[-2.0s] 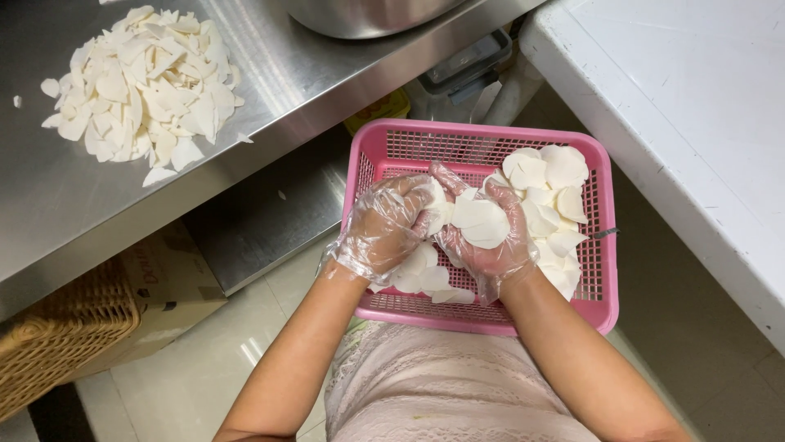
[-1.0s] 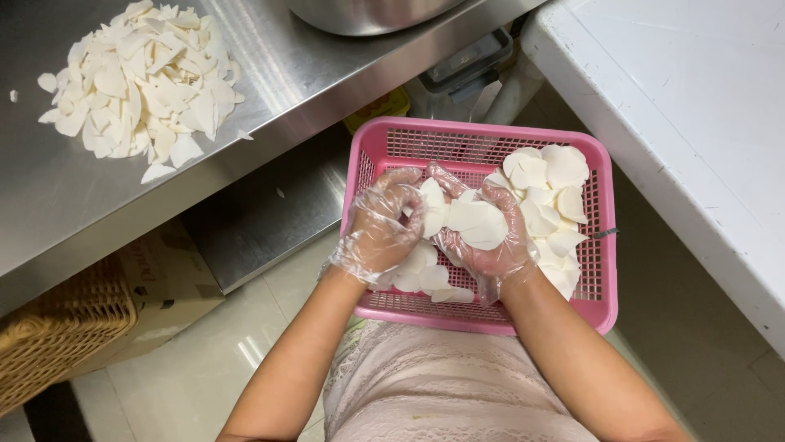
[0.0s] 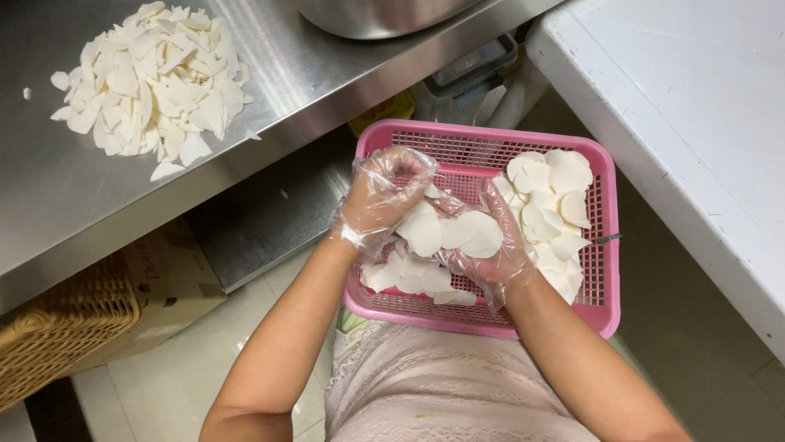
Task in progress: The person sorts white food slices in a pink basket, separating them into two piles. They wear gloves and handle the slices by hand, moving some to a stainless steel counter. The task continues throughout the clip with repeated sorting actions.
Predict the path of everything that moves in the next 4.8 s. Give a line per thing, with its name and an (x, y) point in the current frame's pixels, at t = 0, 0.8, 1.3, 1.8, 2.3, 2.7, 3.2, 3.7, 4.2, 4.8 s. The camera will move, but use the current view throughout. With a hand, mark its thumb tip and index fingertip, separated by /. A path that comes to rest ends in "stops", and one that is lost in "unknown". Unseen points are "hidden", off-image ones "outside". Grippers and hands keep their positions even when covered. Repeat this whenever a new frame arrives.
handful of round white slices: (473, 233) (573, 212) (574, 230) (574, 230) (574, 230) (574, 230) hidden hidden hidden hidden
left hand: (432, 179)/(428, 173) (358, 194)/(347, 222) (397, 265)/(394, 263) (392, 268)/(393, 266) (412, 296)/(403, 290) (410, 263)/(413, 248) (479, 239)/(502, 233) (400, 253)/(399, 250) (394, 252)/(397, 253) (394, 234)/(396, 237)
right hand: (492, 185)/(428, 193) (556, 187)/(570, 176) (425, 269)/(418, 243) (418, 292)/(411, 254) (432, 288)/(421, 259) (445, 262)/(430, 227) (537, 204)/(544, 189) (441, 294)/(425, 265) (427, 285)/(427, 265) (420, 274)/(414, 258)

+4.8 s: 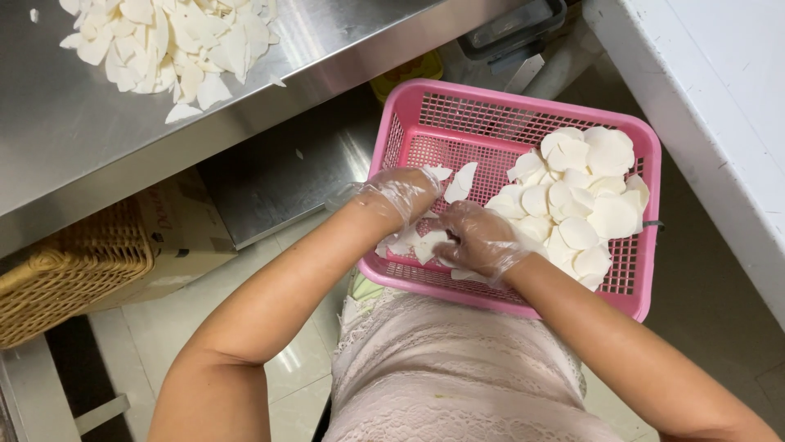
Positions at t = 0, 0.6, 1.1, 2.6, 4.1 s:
left hand: (419, 202)/(420, 205) (413, 197)/(412, 201) (405, 173)/(400, 175) (428, 211)/(426, 213) (439, 175)/(437, 174)
right hand: (441, 247)/(436, 229) (410, 252)/(421, 219) (422, 224)/(404, 229) (516, 192)/(490, 204) (516, 197)/(505, 181)

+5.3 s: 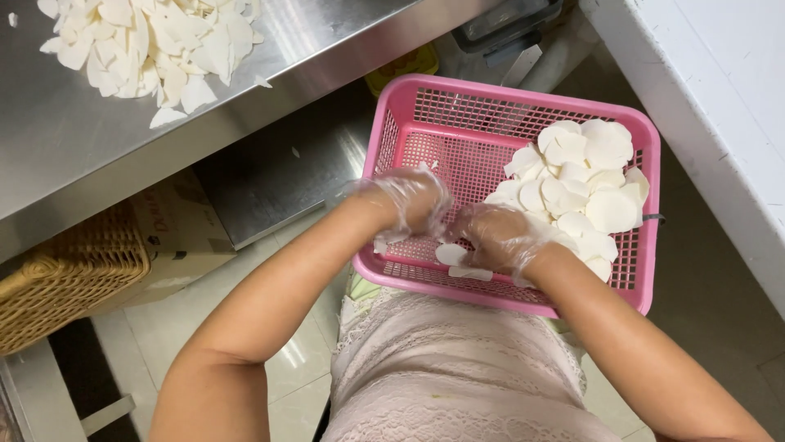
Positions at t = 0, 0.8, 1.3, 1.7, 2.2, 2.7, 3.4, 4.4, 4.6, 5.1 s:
small bunch of white slice pieces: (427, 184) (444, 189) (447, 191) (445, 182) (446, 170) hidden hidden (475, 143) (526, 177) hidden
left hand: (426, 228)/(424, 222) (437, 185)/(454, 182) (434, 186)/(447, 179) (435, 174)/(444, 166) (438, 164)/(449, 154) (433, 200)/(426, 200) (403, 213)/(401, 202) (478, 142)/(480, 145) (527, 183)/(527, 182) (452, 126)/(461, 118)
right hand: (466, 261)/(454, 241) (470, 243)/(450, 233) (485, 261)/(444, 257) (455, 266)/(434, 260) (522, 282)/(500, 265) (482, 266)/(477, 250) (444, 256)/(437, 235) (417, 221)/(404, 216) (422, 210)/(427, 210) (396, 211)/(411, 218)

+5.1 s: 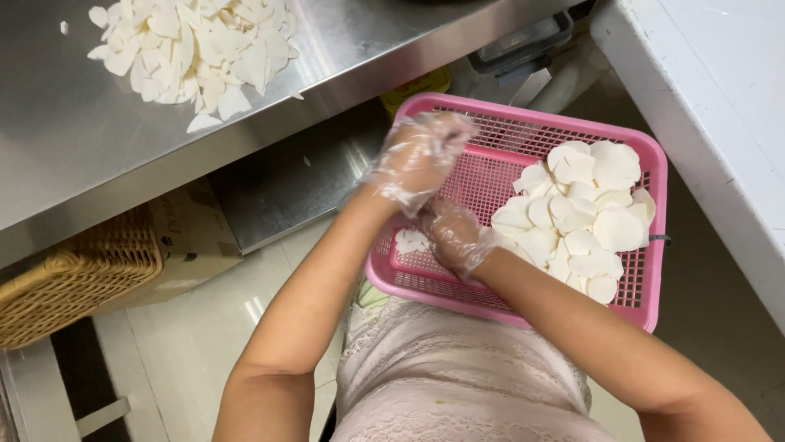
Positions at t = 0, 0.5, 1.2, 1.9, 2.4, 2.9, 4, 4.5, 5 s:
pink plastic basket: (519, 212) (519, 212) (512, 213) (514, 212) (514, 212) (511, 227) (516, 215) stops
small white slice scraps: (412, 242) (405, 244) hidden hidden (442, 209) (153, 3) hidden hidden hidden
left hand: (467, 143)/(476, 135) (390, 178)/(384, 149) (391, 174)/(388, 152) stops
right hand: (407, 222)/(421, 230) (411, 216)/(415, 223) (407, 259)/(397, 253) (416, 254)/(416, 249) (441, 205)/(435, 191) (227, 44)/(221, 40) (435, 272)/(423, 248) (432, 265)/(426, 250) (421, 236)/(415, 230)

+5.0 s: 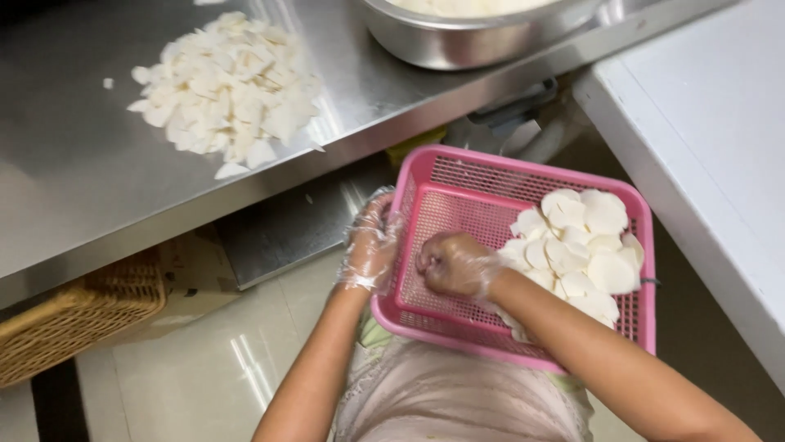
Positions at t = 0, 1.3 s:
right hand: (427, 274)/(421, 268) (294, 118)/(299, 101)

